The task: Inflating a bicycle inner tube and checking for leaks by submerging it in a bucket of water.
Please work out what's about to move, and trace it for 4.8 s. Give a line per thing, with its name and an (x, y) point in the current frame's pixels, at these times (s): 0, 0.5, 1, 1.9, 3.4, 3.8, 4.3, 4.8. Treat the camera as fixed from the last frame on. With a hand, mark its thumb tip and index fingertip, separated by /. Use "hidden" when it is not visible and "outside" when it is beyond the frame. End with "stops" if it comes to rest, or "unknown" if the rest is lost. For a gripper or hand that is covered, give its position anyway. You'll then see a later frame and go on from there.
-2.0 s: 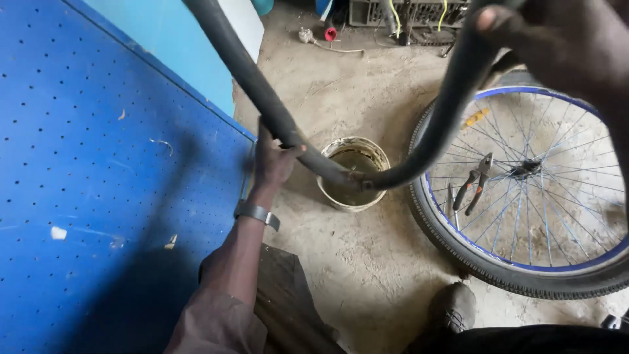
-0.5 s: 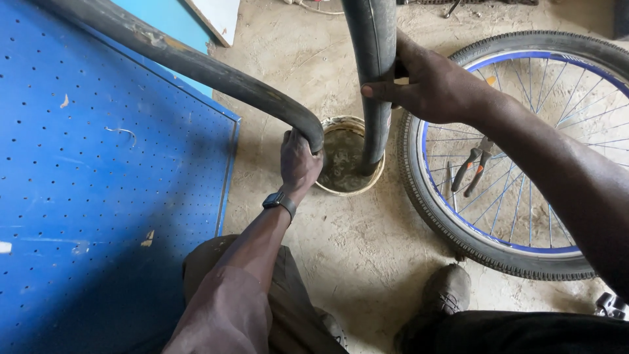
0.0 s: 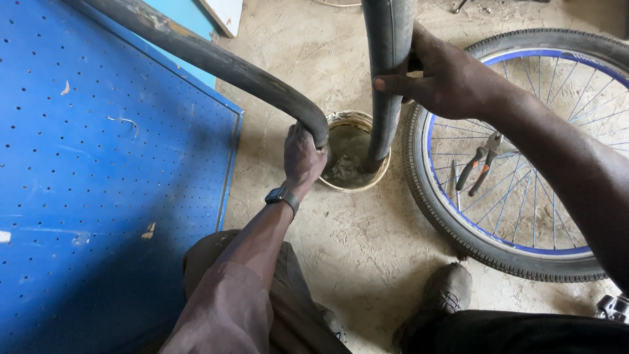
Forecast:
black bicycle inner tube: (379, 146) (377, 151) (379, 150) (370, 138) (321, 160) (318, 162) (323, 159) (346, 152)
left hand: (324, 140)/(315, 120) (323, 133)/(315, 115) (323, 135)/(314, 114) (248, 90)/(197, 63) (243, 93)/(196, 54) (245, 95)/(201, 56) (248, 96)/(204, 59) (242, 99)/(198, 60)
right hand: (380, 85)/(390, 60) (392, 77)/(399, 49) (385, 78)/(396, 51) unknown

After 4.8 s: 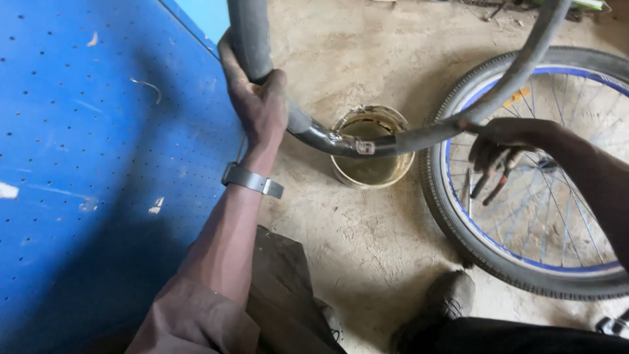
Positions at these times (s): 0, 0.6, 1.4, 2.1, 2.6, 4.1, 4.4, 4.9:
black bicycle inner tube: (378, 147) (393, 139) (400, 143) (401, 144) (403, 140) (404, 141) stops
left hand: (276, 79)/(239, 29) (319, 113)/(306, 84) (354, 147)/(342, 124) (353, 148)/(339, 125) (354, 139)/(341, 118) (353, 136)/(336, 118) (353, 134)/(335, 117) (346, 119)/(335, 117)
right hand: (462, 121)/(470, 159) (552, 26)/(573, 8) (411, 80)/(438, 51) (414, 84)/(437, 58) (410, 94)/(432, 77) (402, 96)/(422, 76) (404, 97)/(423, 78) (404, 120)/(415, 100)

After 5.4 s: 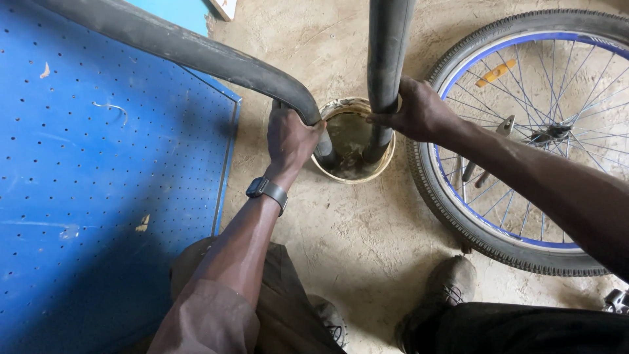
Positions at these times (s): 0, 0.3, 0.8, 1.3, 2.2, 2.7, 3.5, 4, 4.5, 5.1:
left hand: (325, 124)/(306, 118) (331, 122)/(304, 115) (330, 120)/(299, 108) (329, 120)/(300, 108) (329, 122)/(298, 110) (329, 125)/(299, 103) (318, 111)/(298, 95) (307, 98)/(276, 77) (309, 102)/(278, 82) (319, 134)/(308, 119)
right hand: (372, 121)/(384, 99) (372, 123)/(383, 103) (374, 124)/(385, 99) (375, 123)/(384, 100) (373, 118)/(382, 97) (412, 24)/(419, 26) (389, 67)/(399, 46) (376, 89)/(383, 68) (374, 91)/(381, 72) (381, 32)/(388, 23)

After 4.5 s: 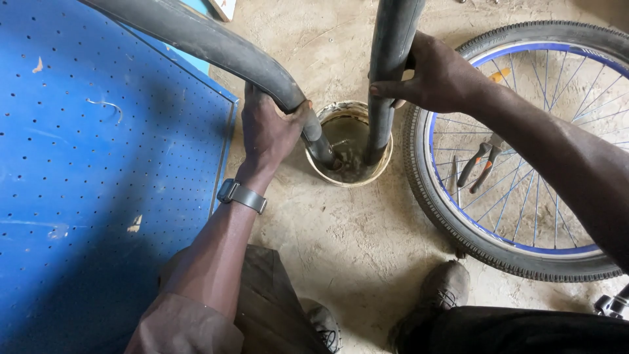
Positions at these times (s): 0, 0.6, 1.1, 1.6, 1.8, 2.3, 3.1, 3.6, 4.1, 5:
left hand: (308, 103)/(277, 82) (318, 136)/(306, 120) (316, 129)/(303, 116) (313, 124)/(293, 114) (312, 118)/(286, 113) (313, 132)/(292, 109) (316, 122)/(305, 110) (301, 108)/(282, 96) (303, 112)/(281, 98) (299, 119)/(281, 90)
right hand: (374, 94)/(382, 75) (383, 34)/(391, 26) (370, 77)/(377, 61) (379, 83)/(377, 63) (371, 94)/(370, 74) (372, 95)/(369, 65) (377, 109)/(376, 91) (372, 123)/(373, 101) (364, 122)/(368, 103) (370, 88)/(372, 78)

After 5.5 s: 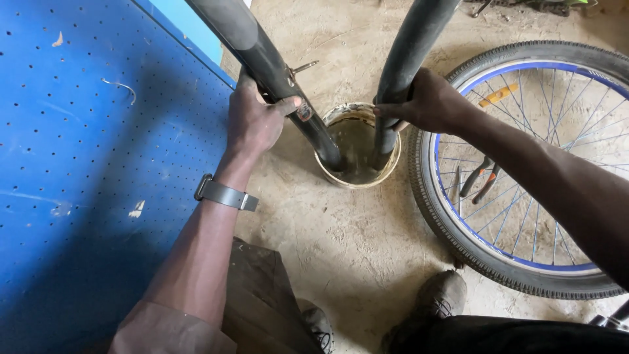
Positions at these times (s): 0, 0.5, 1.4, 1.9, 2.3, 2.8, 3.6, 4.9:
left hand: (301, 102)/(277, 76) (315, 125)/(298, 99) (314, 111)/(294, 88) (312, 101)/(288, 83) (303, 88)/(269, 69) (319, 124)/(302, 112) (313, 107)/(293, 94) (326, 123)/(315, 113)
right hand: (377, 113)/(382, 104) (392, 81)/(397, 54) (379, 79)/(394, 69) (368, 98)/(383, 82) (367, 113)/(374, 94) (379, 71)/(387, 65) (370, 102)/(381, 84) (388, 75)/(405, 42)

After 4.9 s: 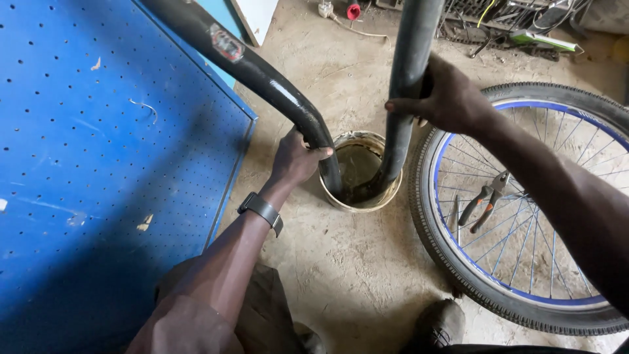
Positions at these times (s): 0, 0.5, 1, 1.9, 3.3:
black bicycle inner tube: (390, 167) (380, 172) (376, 172) (372, 170) (370, 168)
left hand: (332, 150)/(321, 140) (311, 137)/(295, 122) (319, 130)/(302, 118) (333, 160)/(317, 142) (329, 142)/(311, 122)
right hand: (391, 111)/(408, 82) (368, 145)/(390, 122) (369, 154)/(387, 136) (367, 144)/(378, 131) (368, 183)/(368, 166)

